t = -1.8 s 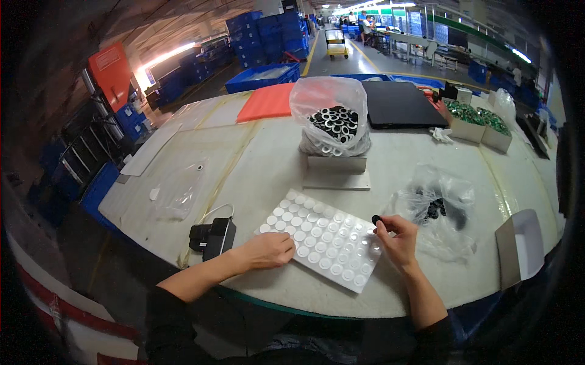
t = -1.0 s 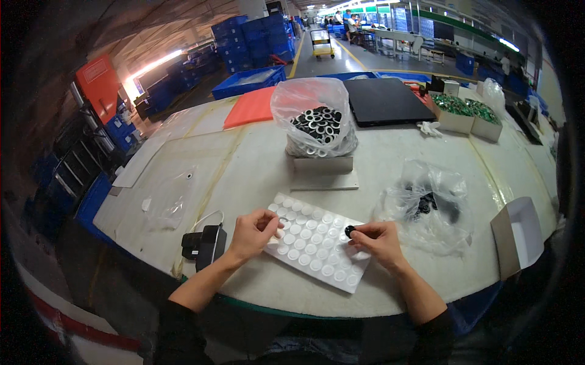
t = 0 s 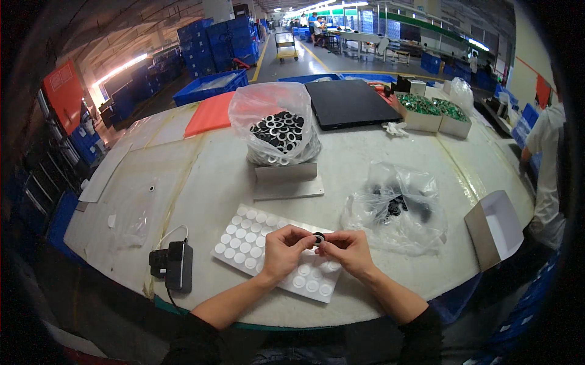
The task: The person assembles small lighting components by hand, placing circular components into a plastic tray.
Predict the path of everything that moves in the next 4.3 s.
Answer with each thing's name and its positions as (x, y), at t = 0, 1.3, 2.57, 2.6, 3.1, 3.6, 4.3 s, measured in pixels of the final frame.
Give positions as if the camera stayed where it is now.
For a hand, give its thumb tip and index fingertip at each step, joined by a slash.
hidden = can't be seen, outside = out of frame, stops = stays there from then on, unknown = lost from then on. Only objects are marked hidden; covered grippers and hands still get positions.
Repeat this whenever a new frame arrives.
small black round cap: (318, 237) (328, 252) (307, 230) (305, 227) hidden hidden hidden
small black round cap: hidden hidden hidden hidden hidden (364, 215) (352, 231)
white adhesive ring: (317, 240) (328, 252) (307, 230) (305, 227) hidden hidden hidden
left hand: (313, 238)/(313, 235) (319, 252)/(327, 242) (297, 226)/(299, 223) (297, 223)/(298, 221) (277, 116)/(275, 113) (256, 222)/(255, 218) (262, 235)/(260, 229)
right hand: (323, 243)/(318, 240) (330, 244)/(332, 252) (398, 213)/(399, 213) (396, 212)/(397, 211) (390, 214)/(390, 204) (370, 218)/(371, 213) (356, 230)/(356, 228)

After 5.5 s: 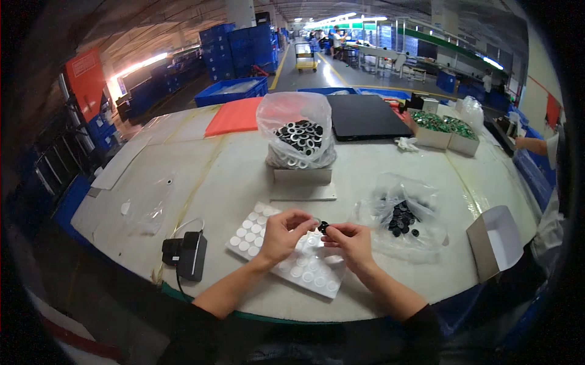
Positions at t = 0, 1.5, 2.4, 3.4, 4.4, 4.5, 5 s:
small black round cap: (324, 226) (327, 241) (322, 228) hidden hidden hidden hidden
small black round cap: hidden hidden hidden (346, 236) (336, 235) (336, 237) (334, 242)
white adhesive ring: (316, 223) (327, 241) (322, 228) hidden hidden hidden hidden
left hand: (313, 223)/(312, 220) (323, 244)/(329, 234) (317, 231)/(317, 223) (278, 242)/(276, 236) (328, 236)/(328, 232) (330, 238)/(330, 234) (327, 241)/(327, 238)
right hand: (330, 229)/(328, 228) (334, 242)/(332, 244) (415, 229)/(420, 225) (347, 239)/(351, 235) (342, 238)/(337, 237) (342, 239)/(337, 237) (337, 247)/(334, 241)

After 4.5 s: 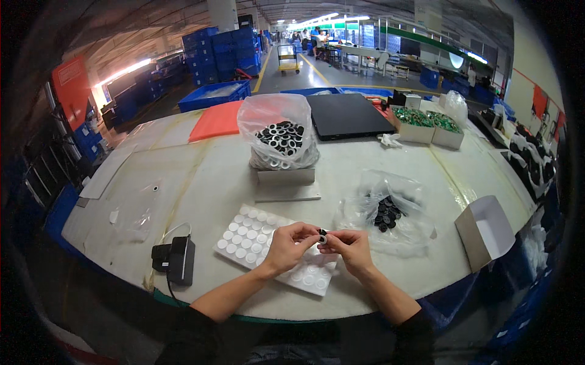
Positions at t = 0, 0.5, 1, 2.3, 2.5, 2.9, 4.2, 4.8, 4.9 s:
small black round cap: (323, 235) (321, 240) (322, 254) (291, 167) hidden hidden hidden hidden hidden
small black round cap: hidden hidden hidden hidden hidden (393, 211) (312, 226) (312, 233) (313, 234)
white adhesive ring: (322, 238) (320, 241) (322, 254) (291, 167) hidden hidden hidden hidden hidden
left hand: (317, 236)/(317, 233) (314, 240)/(313, 237) (319, 249)/(321, 244) (286, 171)/(286, 163) (274, 115)/(273, 111) (273, 215)/(270, 212) (304, 229)/(303, 227) (306, 236)/(307, 229) (306, 237)/(307, 228)
right hand: (329, 236)/(323, 235) (324, 245)/(321, 239) (326, 252)/(325, 255) (398, 229)/(401, 226) (392, 226)/(395, 222) (395, 215)/(399, 214) (319, 229)/(317, 229) (319, 237)/(317, 234) (320, 240)/(319, 236)

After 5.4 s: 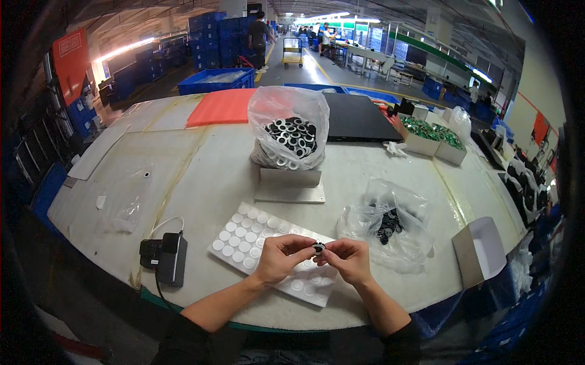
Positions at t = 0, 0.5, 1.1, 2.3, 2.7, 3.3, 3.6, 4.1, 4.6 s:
small black round cap: (319, 247) (316, 253) (317, 251) (318, 251) (313, 254) (317, 253) (318, 258) stops
white adhesive ring: (318, 248) (316, 253) (317, 251) (318, 251) (313, 254) (317, 253) (318, 258) stops
left hand: (312, 250)/(314, 242) (310, 253)/(313, 246) (310, 254)/(315, 246) (313, 253)/(320, 243) (310, 248)/(314, 243) (312, 257)/(318, 246) (311, 261)/(320, 252) (307, 264)/(323, 253) (309, 261)/(312, 254)
right hand: (324, 252)/(322, 249) (320, 255)/(321, 253) (322, 256)/(318, 253) (322, 250)/(321, 251) (321, 249)/(318, 253) (322, 252)/(320, 250) (323, 259)/(323, 258) (321, 264)/(323, 259) (322, 265)/(324, 257)

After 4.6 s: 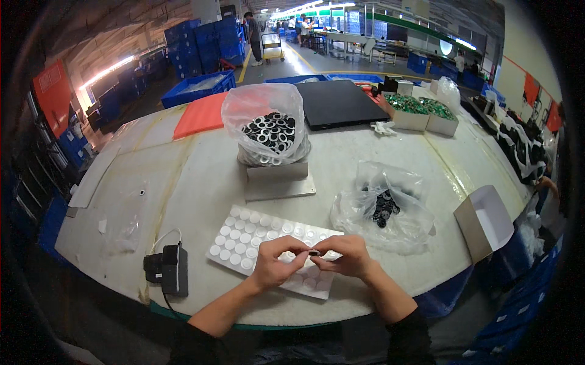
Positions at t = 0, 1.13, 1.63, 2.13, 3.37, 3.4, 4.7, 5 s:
small black round cap: hidden hidden (336, 216) (322, 231) (322, 227) (321, 228) (316, 232) (331, 218)
white adhesive ring: hidden hidden hidden hidden (254, 205) (258, 209) (312, 243) (313, 242)
left hand: (304, 255)/(306, 247) (260, 110)/(260, 108) (256, 232)/(254, 225) (271, 233)/(267, 227) (253, 212)/(252, 212) (254, 211)/(252, 211) (310, 241)/(308, 240) (312, 258)/(310, 250)
right hand: (318, 257)/(318, 249) (374, 216)/(379, 213) (341, 220)/(344, 218) (325, 234)/(330, 232) (328, 230)/(326, 228) (328, 231)/(326, 229) (323, 233)/(321, 233) (337, 220)/(336, 220)

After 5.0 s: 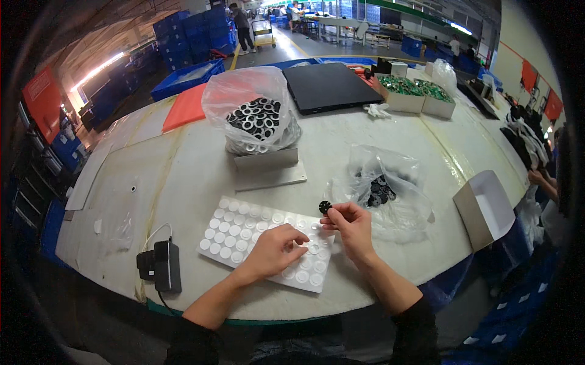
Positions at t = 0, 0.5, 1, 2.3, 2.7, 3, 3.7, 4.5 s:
small black round cap: (325, 207) (320, 212) (307, 225) (309, 233) (305, 244) (302, 239) (293, 223) (281, 199)
left hand: (305, 250)/(304, 242) (314, 247)/(312, 242) (302, 232)/(302, 228) (303, 237)/(307, 231) (301, 241)/(305, 235) (303, 244)/(307, 234) (301, 243)/(312, 233) (277, 201)/(276, 196)
right hand: (332, 210)/(330, 209) (326, 214)/(325, 214) (315, 229)/(314, 227) (315, 232)/(312, 232) (310, 245)/(310, 245) (307, 245)/(307, 247) (312, 238)/(316, 237) (378, 195)/(379, 192)

